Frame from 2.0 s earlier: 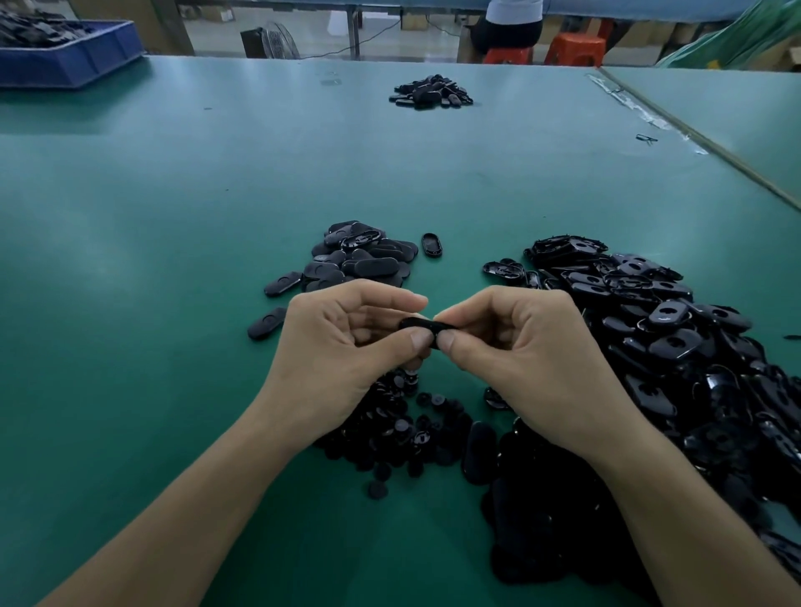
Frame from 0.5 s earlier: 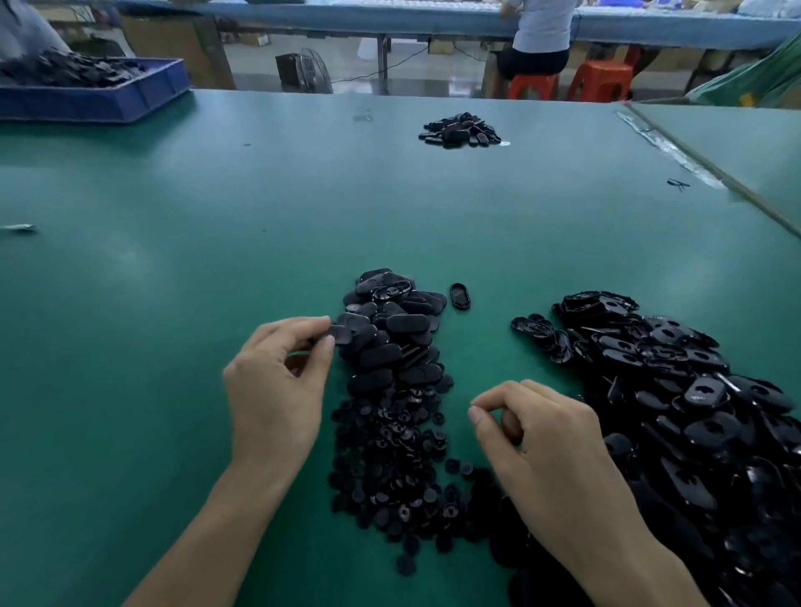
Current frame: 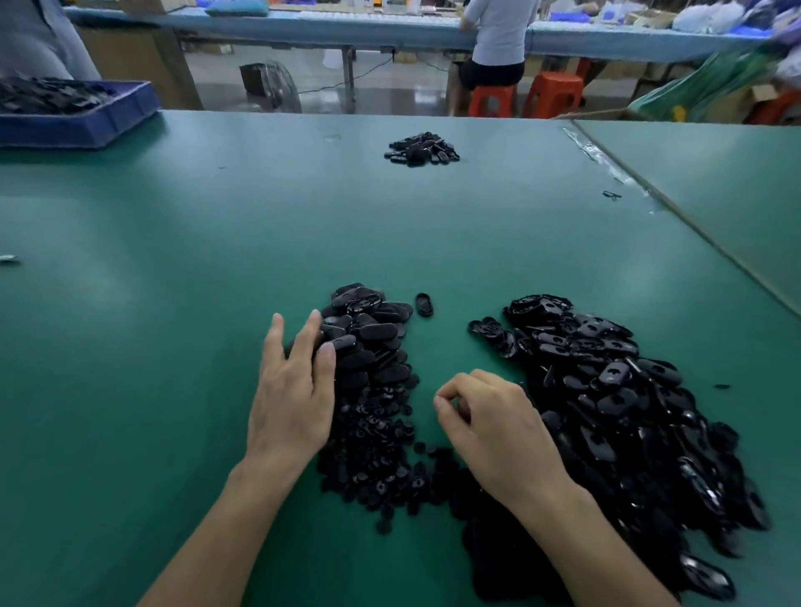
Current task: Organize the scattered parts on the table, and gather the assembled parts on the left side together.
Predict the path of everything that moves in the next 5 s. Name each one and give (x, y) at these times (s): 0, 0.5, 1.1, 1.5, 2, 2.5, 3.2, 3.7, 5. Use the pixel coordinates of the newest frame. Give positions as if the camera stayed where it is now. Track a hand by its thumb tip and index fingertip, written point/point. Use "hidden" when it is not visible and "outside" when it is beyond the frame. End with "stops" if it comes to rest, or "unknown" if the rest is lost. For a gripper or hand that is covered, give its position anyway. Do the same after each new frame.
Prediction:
black oval plastic casing: hidden hidden hidden hidden (508, 408) (507, 409) (490, 387) (408, 407) (331, 382)
left hand: (327, 343)/(317, 312) (335, 320)/(333, 309) (350, 316)/(335, 310) (350, 319)/(338, 317) (346, 320)/(336, 315) (331, 321)/(329, 317) (340, 337)/(334, 386) (424, 408)/(417, 405) (336, 378)/(325, 359)
right hand: (437, 392)/(438, 403) (469, 391)/(465, 373) (476, 413)/(480, 387) (488, 407)/(478, 396) (484, 405)/(483, 399) (485, 415)/(483, 397) (468, 389)/(478, 383) (419, 399)/(417, 394) (433, 403)/(431, 416)

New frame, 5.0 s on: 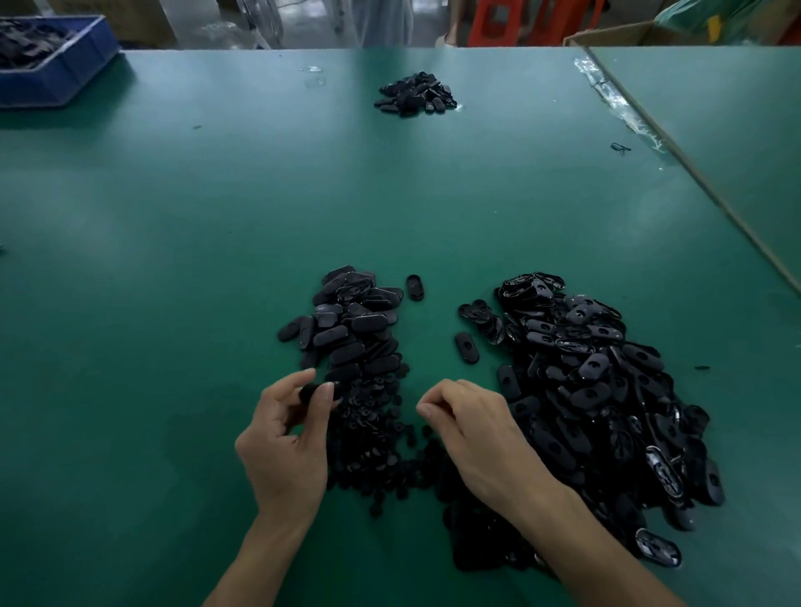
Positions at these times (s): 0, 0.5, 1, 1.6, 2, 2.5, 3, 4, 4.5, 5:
black oval plastic casing: (320, 392) (355, 375) (405, 323) (357, 179) (407, 334) (427, 381) (409, 369) (415, 375) (416, 385) (399, 356)
small black disc: hidden hidden (446, 381) (450, 385) (443, 382) (440, 383) (437, 383) (439, 389) (431, 388) (447, 393)
left hand: (325, 387)/(313, 370) (339, 367)/(340, 348) (397, 322)/(396, 306) (346, 160)/(339, 155) (399, 326)/(400, 321) (416, 378)/(413, 366) (402, 374)/(404, 352) (402, 372)/(404, 363) (421, 387)/(417, 362) (414, 360)/(412, 350)
right hand: (420, 403)/(418, 416) (417, 409)/(415, 409) (441, 384)/(439, 361) (448, 389)/(442, 376) (443, 387)/(432, 375) (442, 379)/(433, 376) (443, 384)/(427, 363) (442, 388)/(431, 382) (435, 390)/(421, 373) (451, 394)/(436, 386)

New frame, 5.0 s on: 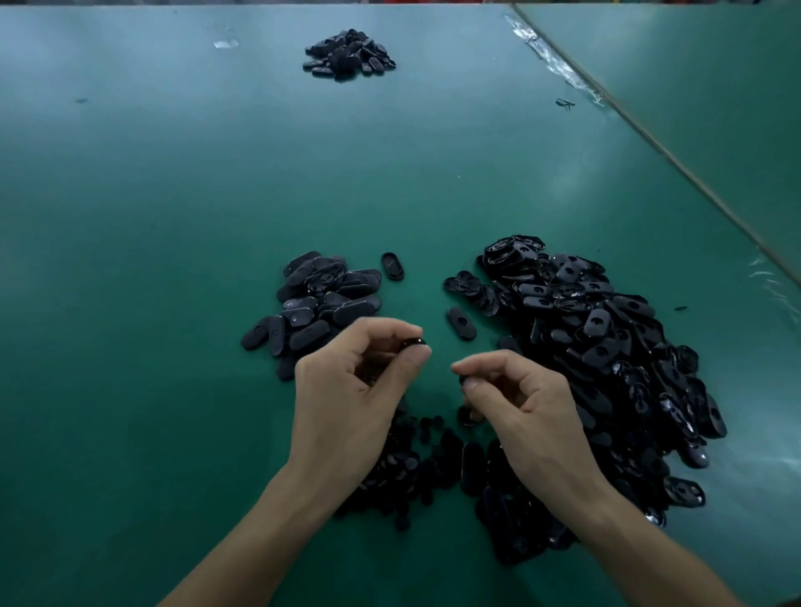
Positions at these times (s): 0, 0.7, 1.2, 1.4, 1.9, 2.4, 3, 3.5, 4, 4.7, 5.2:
black oval plastic casing: (408, 345) (453, 363) (457, 360) (460, 365) (465, 367) (449, 362) (443, 366) (413, 352) (298, 277) stops
small black disc: (463, 378) (487, 367) (465, 369) hidden hidden hidden hidden hidden hidden hidden hidden
pile of small black discs: (403, 466) (403, 466) (403, 466) (403, 466) (403, 466) (403, 466) (403, 466) (403, 466) (381, 445) (397, 412) (420, 396)
left hand: (424, 347)/(423, 336) (446, 356)/(436, 347) (456, 362)/(455, 348) (460, 366)/(462, 356) (464, 372)/(468, 364) (453, 368)/(451, 349) (444, 374)/(446, 358) (413, 355)/(410, 340) (294, 278)/(284, 274) stops
right hand: (465, 377)/(453, 373) (490, 370)/(484, 364) (462, 377)/(460, 368) (465, 377)/(466, 374) (462, 375)/(471, 368) (458, 367)/(456, 338) (450, 374)/(452, 372) (442, 364)/(432, 345) (290, 499)/(272, 437) (356, 392)/(354, 331) (306, 454)/(290, 432)

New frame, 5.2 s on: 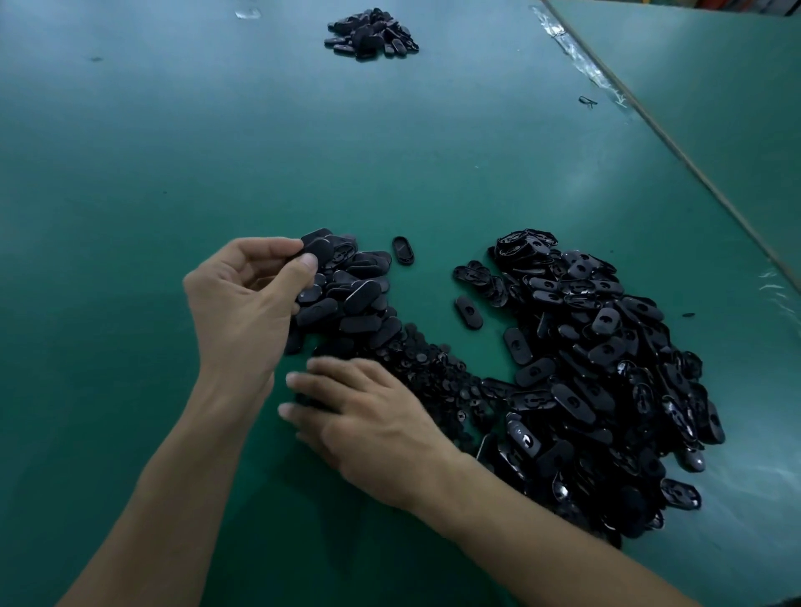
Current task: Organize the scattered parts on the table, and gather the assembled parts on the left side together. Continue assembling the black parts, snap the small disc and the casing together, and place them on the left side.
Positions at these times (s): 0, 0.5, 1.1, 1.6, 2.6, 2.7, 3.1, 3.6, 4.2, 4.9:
black oval plastic casing: (314, 255) (314, 253) (328, 270) (322, 283) hidden hidden hidden hidden hidden hidden
black oval plastic casing: hidden hidden hidden hidden hidden hidden (506, 340) (437, 345) (423, 344) (420, 344)
pile of small black discs: (425, 378) (433, 382) (442, 378) stops
left hand: (311, 250)/(299, 246) (307, 250)/(298, 245) (327, 269)/(318, 262) (327, 278)/(327, 270) (409, 326)/(367, 367) (411, 328)/(364, 367) (418, 334)/(372, 372) (419, 335)/(426, 366) (409, 317)/(418, 347) (410, 345)/(392, 325)
right hand: (305, 428)/(290, 406) (367, 384)/(363, 380) (389, 372)/(396, 358) (484, 303)/(483, 311) (512, 337)/(497, 322) (511, 335)/(497, 323) (504, 336)/(499, 330) (452, 337)/(443, 335) (453, 342)/(452, 321) (442, 349)/(442, 348)

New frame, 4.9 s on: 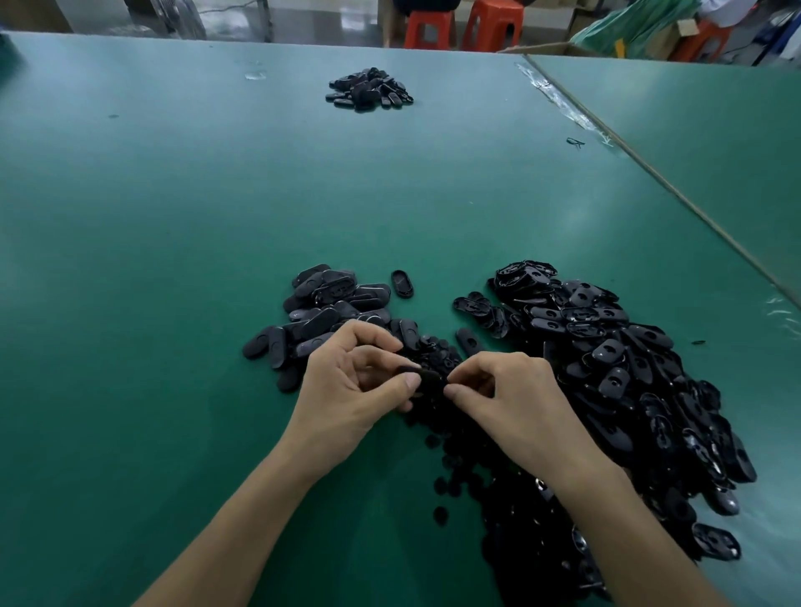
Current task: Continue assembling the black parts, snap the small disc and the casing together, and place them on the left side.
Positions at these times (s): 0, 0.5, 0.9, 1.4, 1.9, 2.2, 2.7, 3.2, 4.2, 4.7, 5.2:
black oval plastic casing: (422, 378) (407, 361) (397, 366) (393, 356) (409, 359) (419, 365) (425, 365) (422, 373) stops
left hand: (411, 379)/(391, 358) (401, 360)/(417, 347) (400, 367)/(407, 358) (401, 357)/(411, 355) (422, 375)/(419, 365) (426, 379)/(438, 365) (428, 377)/(438, 367) (422, 386)/(434, 367) (427, 382)/(436, 376) (429, 384)/(430, 370) (425, 387)/(427, 377)
right hand: (445, 383)/(444, 381) (464, 364)/(438, 361) (430, 372)/(423, 373) (445, 359)/(432, 352) (429, 379)/(427, 373) (434, 378)/(427, 370) (439, 374)/(429, 368) (434, 379)/(422, 373) (434, 375)/(415, 343) (436, 380)/(424, 370) (432, 384)/(425, 374)

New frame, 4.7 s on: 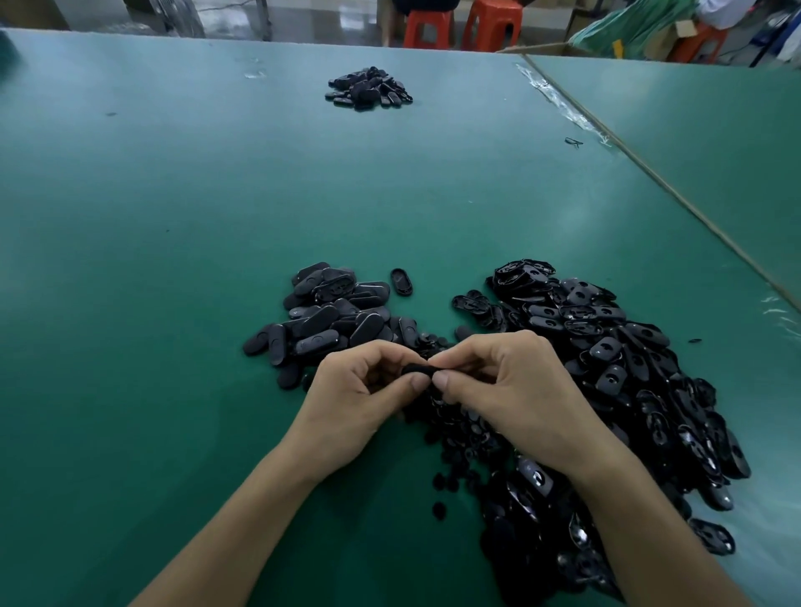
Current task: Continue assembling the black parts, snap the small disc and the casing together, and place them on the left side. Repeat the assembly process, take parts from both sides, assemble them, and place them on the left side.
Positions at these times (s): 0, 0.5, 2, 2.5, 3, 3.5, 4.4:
black oval plastic casing: (423, 372) (421, 374) (343, 327) hidden hidden hidden hidden
black oval plastic casing: hidden hidden hidden hidden (406, 351) (407, 351) (395, 339)
left hand: (428, 381)/(429, 367) (424, 383)/(426, 374) (355, 320)/(339, 316) (358, 322)/(353, 326) (402, 354)/(404, 344) (392, 344)/(397, 335) (386, 349)/(388, 334)
right hand: (436, 377)/(423, 367) (431, 381)/(424, 371) (499, 322)/(492, 308) (511, 285)/(500, 274) (412, 360)/(411, 346) (429, 356)/(429, 344) (441, 342)/(434, 335)

